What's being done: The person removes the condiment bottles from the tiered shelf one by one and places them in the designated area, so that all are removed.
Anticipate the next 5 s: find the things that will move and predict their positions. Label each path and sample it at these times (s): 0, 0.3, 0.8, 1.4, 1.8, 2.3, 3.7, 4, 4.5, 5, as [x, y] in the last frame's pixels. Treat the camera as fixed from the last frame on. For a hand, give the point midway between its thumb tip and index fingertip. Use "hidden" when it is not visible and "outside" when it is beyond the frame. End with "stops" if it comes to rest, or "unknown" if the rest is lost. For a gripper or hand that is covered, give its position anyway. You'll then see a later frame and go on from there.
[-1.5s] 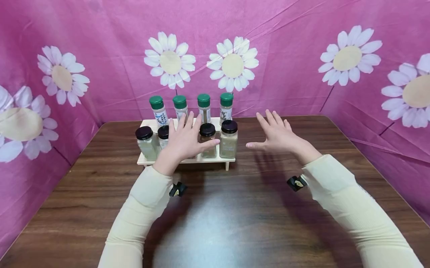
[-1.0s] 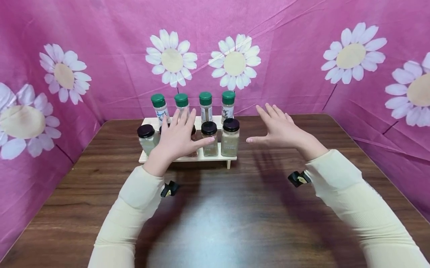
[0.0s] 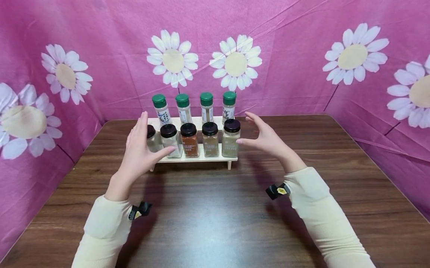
black-lidded jar of pale beige spice: [230, 138] [230, 138] [230, 138] [230, 138] [230, 138] [230, 138] [243, 139] [251, 135] [257, 134] [253, 129]
left hand: [161, 130] [149, 134] [143, 142] [152, 148] [153, 151] stops
right hand: [246, 126] [243, 130] [238, 134] [238, 134] [237, 134] [237, 134] [250, 134] [258, 132] [264, 130] [260, 124]

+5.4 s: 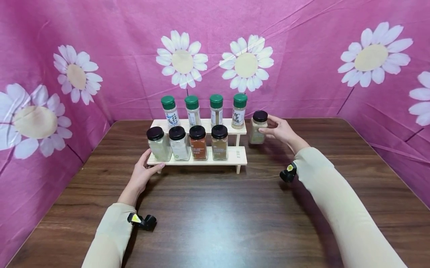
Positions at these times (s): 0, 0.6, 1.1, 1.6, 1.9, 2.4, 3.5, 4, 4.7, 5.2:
right hand: [265, 122] [260, 119] [259, 120] [259, 120] [259, 120] [260, 120] [270, 116] [275, 124] [271, 134] [262, 138]

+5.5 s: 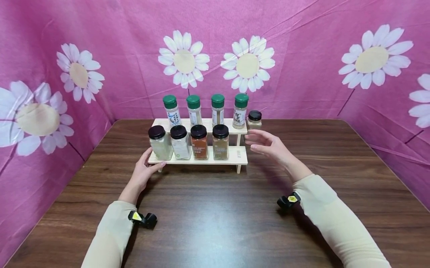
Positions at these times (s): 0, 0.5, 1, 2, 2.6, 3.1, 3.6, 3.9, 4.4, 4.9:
black-lidded jar of brown spice: [220, 142] [220, 142] [220, 142] [220, 142] [221, 143] [226, 144] [243, 143] [255, 144] [268, 143] [276, 144]
right hand: [255, 139] [243, 138] [233, 139] [226, 138] [227, 139] [232, 140] [251, 139] [264, 139] [279, 139] [287, 141]

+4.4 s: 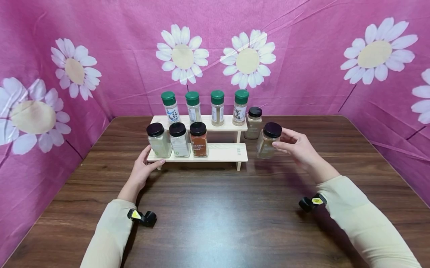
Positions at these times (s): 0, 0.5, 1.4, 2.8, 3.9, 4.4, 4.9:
black-lidded jar of brown spice: [269, 141] [277, 142] [281, 133] [278, 124] stops
right hand: [280, 137] [287, 138] [291, 128] [286, 119] [288, 118] [292, 119] [296, 122]

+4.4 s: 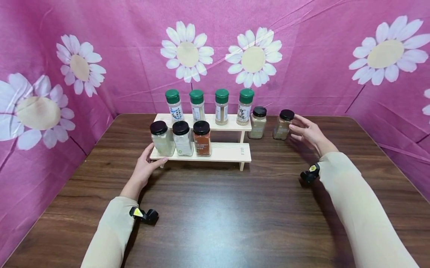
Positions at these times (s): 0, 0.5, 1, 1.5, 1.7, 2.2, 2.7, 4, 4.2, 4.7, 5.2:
right hand: [298, 119] [302, 123] [302, 127] [294, 132] [291, 134] [283, 137] [271, 138] [237, 144] [233, 144] [222, 142] [210, 141]

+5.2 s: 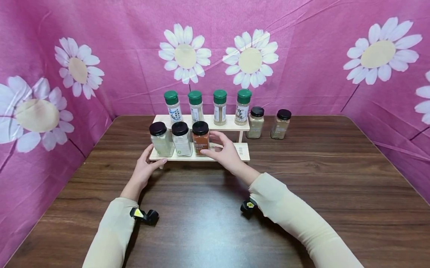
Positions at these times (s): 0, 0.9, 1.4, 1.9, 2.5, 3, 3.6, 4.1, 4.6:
black-lidded jar of red spice: [201, 138] [201, 139] [201, 139] [201, 139] [201, 140] [204, 140] [214, 141] [236, 143] [259, 144]
right hand: [209, 141] [203, 139] [202, 138] [202, 139] [202, 140] [204, 141] [214, 142] [237, 143] [261, 144]

